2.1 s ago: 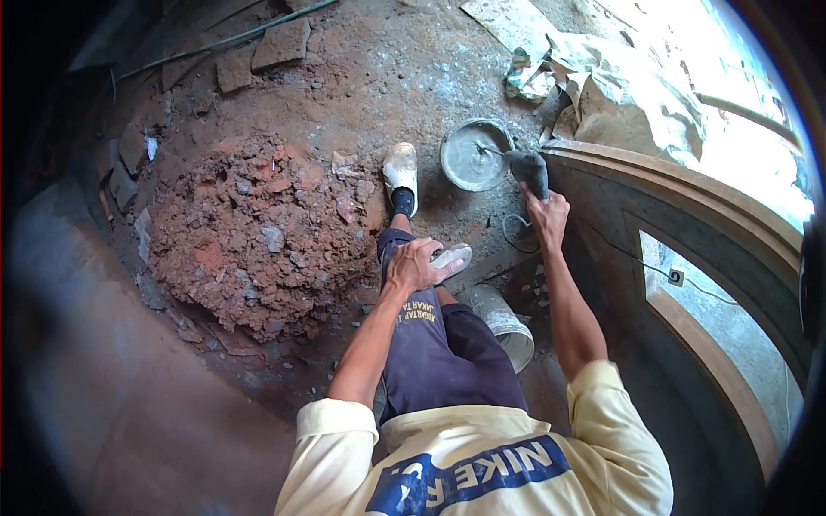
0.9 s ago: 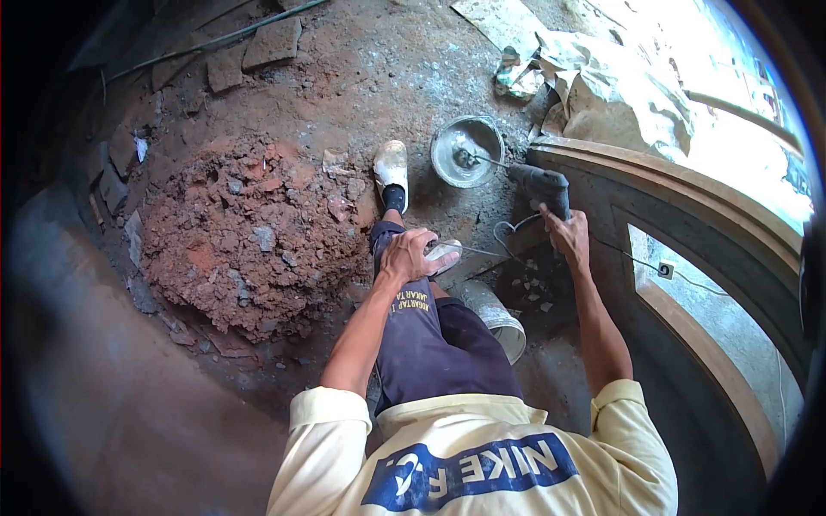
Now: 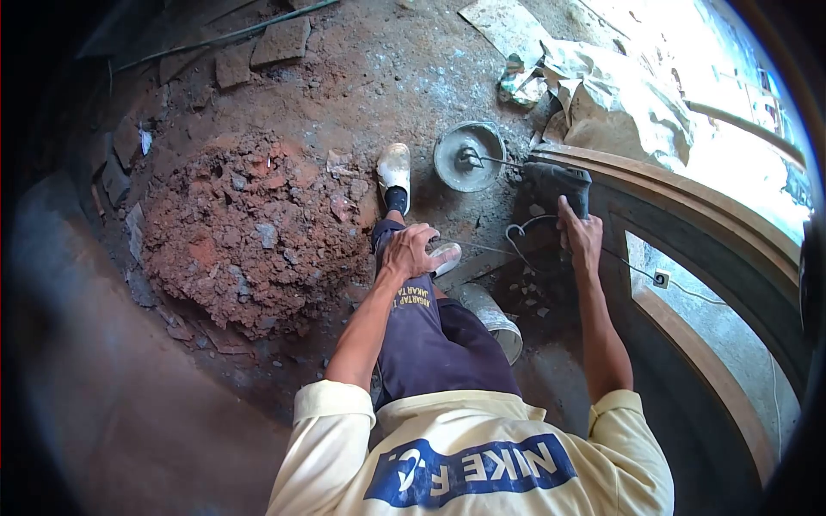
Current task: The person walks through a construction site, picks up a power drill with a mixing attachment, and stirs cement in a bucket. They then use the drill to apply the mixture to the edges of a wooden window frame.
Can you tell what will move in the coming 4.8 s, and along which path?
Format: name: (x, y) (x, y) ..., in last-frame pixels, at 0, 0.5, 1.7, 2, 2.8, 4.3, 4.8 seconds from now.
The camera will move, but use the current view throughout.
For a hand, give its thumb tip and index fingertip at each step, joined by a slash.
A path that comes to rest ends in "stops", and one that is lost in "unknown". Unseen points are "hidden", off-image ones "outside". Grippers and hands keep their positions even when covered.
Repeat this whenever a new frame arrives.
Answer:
dark power drill with mixing paddle: (555, 181) (493, 177) (533, 152) (521, 144) (500, 182) (506, 166) (507, 168)
left hand: (455, 254)/(433, 234) (456, 257)/(435, 241) (467, 264)/(449, 235) (463, 265)/(446, 235) stops
right hand: (561, 200)/(561, 225) (493, 196)/(509, 209) (539, 174)/(553, 181) (528, 167)/(543, 179) (504, 204)/(518, 214) (508, 187)/(528, 195) (509, 187)/(530, 196)

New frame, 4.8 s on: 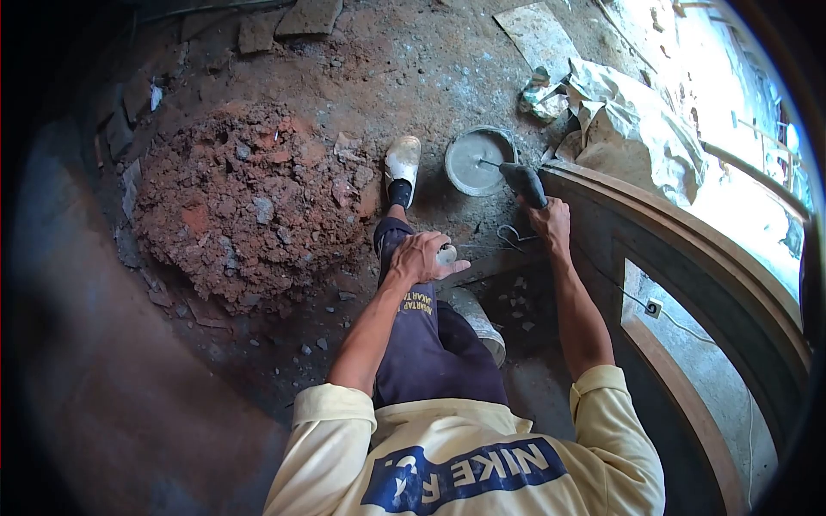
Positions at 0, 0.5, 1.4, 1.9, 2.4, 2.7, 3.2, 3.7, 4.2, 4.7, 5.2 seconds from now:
dark power drill with mixing paddle: (521, 178) (522, 182) (520, 182) (518, 176) (517, 171) (515, 167) (521, 179) (532, 197) (534, 189) (538, 177) (532, 174)
left hand: (465, 266)/(445, 240) (463, 271)/(443, 246) (463, 271)/(442, 245) (462, 269)/(441, 245) (464, 268)/(443, 243) (464, 268)/(444, 244) (463, 269)/(442, 245) (462, 272)/(442, 248) (462, 273)/(442, 248) (463, 272)/(442, 247) (441, 280)/(426, 255)
right hand: (521, 197)/(540, 209) (523, 202)/(541, 214) (521, 201)/(536, 210) (515, 195)/(531, 206) (515, 190)/(531, 203) (513, 187)/(530, 198) (519, 199)/(536, 207) (529, 216)/(544, 229) (533, 207)/(544, 224) (536, 194)/(548, 207) (530, 193)/(540, 205)

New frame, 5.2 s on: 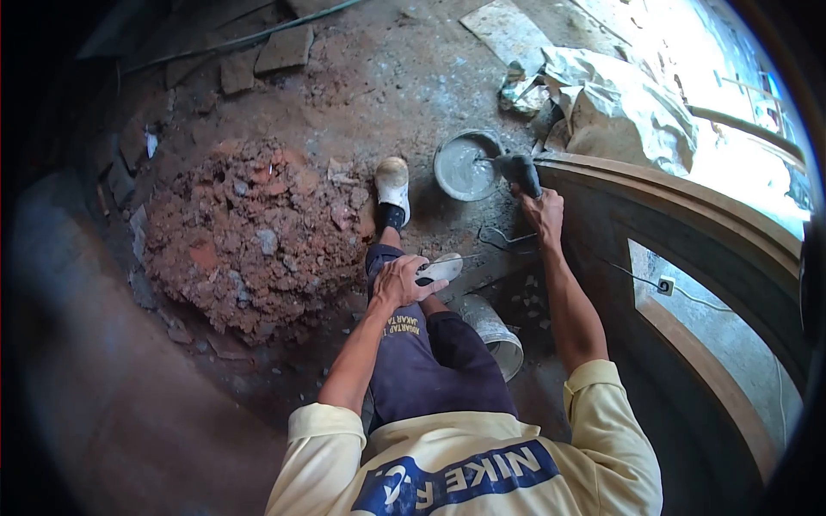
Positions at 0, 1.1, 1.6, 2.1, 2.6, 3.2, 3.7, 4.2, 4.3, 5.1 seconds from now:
dark power drill with mixing paddle: (516, 169) (506, 170) (501, 186) (497, 192) (503, 176) (513, 174) (514, 181) (516, 191) (515, 193) (503, 177)
right hand: (517, 188)/(530, 199) (505, 190)/(521, 196) (498, 207)/(517, 214) (494, 212)/(512, 221) (503, 196)/(520, 206) (513, 194)/(527, 203) (513, 201)/(529, 208) (513, 210)/(529, 216) (513, 211)/(530, 217) (501, 194)/(519, 203)

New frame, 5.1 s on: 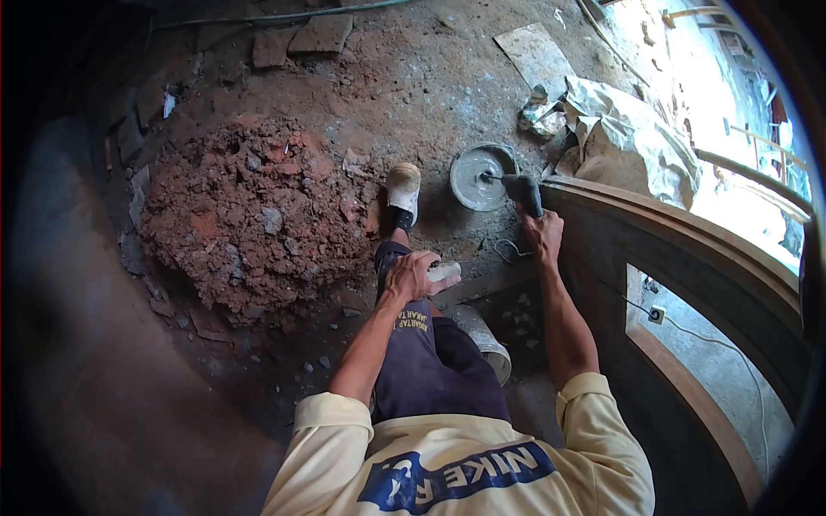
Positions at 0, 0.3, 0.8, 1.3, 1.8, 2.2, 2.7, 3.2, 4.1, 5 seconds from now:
dark power drill with mixing paddle: (521, 188) (517, 182) (514, 180) (531, 182) (540, 189) (534, 199) (527, 205) (525, 206) (524, 194) (551, 206)
right hand: (519, 204)/(532, 216) (516, 202)/(531, 214) (511, 196)/(527, 206) (530, 198)/(545, 211) (538, 205)/(550, 218) (530, 215)/(541, 229) (524, 222)/(537, 238) (522, 223)/(533, 235) (520, 211)/(532, 224) (550, 226)/(557, 241)

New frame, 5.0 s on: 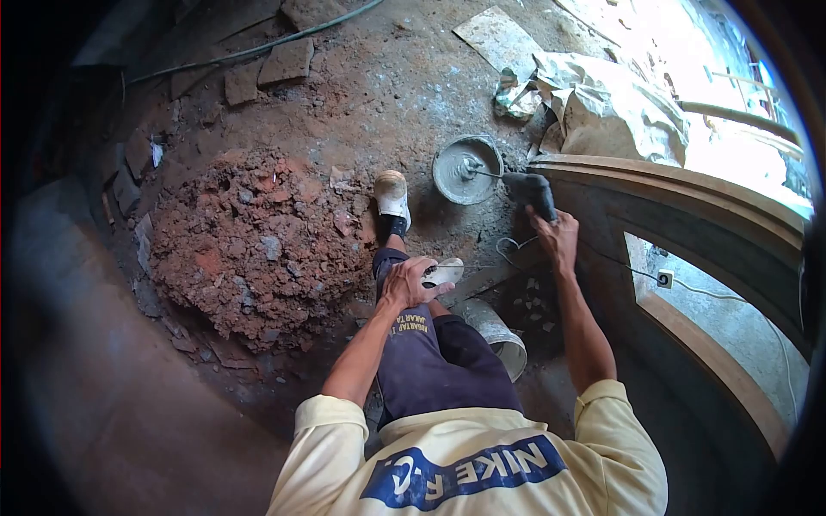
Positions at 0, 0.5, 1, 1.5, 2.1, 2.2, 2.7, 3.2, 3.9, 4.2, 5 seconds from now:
dark power drill with mixing paddle: (529, 188) (501, 162) (535, 202) (522, 191) (493, 173) (498, 182) (508, 177) (506, 181) (505, 182) (502, 176) (493, 167)
left hand: (451, 287)/(433, 264) (455, 285)/(438, 261) (458, 279)/(441, 253) (462, 278)/(445, 252) (465, 275)/(448, 251) (466, 275)/(448, 251) (468, 274)/(449, 251) (465, 278)/(445, 256) (463, 285)/(445, 263) (462, 286)/(445, 263) (456, 281)/(437, 260)
right hand: (530, 209)/(542, 222) (500, 180)/(515, 193) (537, 223)/(548, 236) (524, 211)/(537, 215) (496, 195)/(510, 200) (503, 203)/(516, 207) (509, 196)/(524, 205) (503, 197)/(521, 207) (505, 199)/(522, 207) (503, 192)/(519, 202) (493, 185)/(513, 194)

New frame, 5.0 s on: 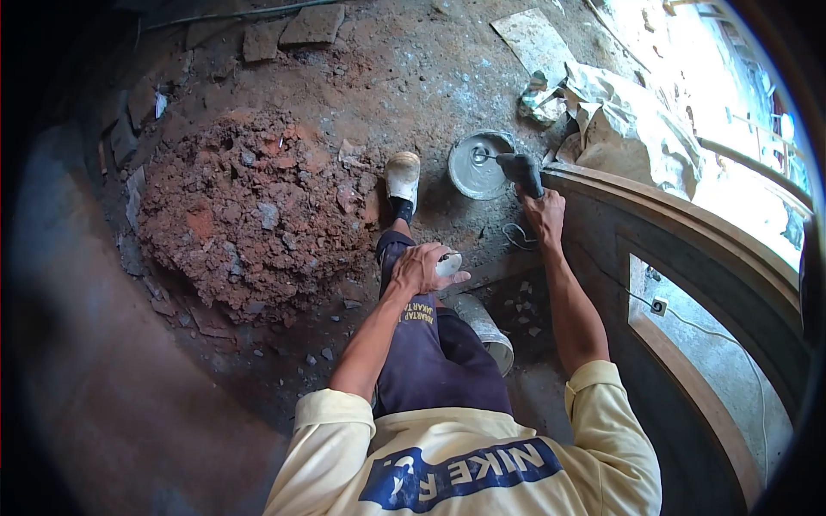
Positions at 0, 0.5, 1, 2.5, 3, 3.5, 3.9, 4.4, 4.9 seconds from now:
dark power drill with mixing paddle: (519, 168) (521, 181) (530, 191) (528, 192) (567, 254) (542, 268) (558, 275) (565, 295) (562, 304)
left hand: (466, 278)/(447, 254) (464, 275)/(444, 248) (462, 277)/(446, 251) (466, 278)/(450, 251) (466, 291)/(453, 261) (481, 327)/(469, 299) (485, 333)/(473, 309) (481, 331)/(466, 307) (484, 339)/(471, 313)
right hand: (517, 186)/(533, 199) (529, 198)/(542, 201) (529, 209)/(541, 216) (525, 213)/(538, 220) (566, 280)/(565, 294) (541, 302)/(540, 307) (553, 302)/(551, 309) (560, 309)/(545, 314) (558, 315)/(542, 320)

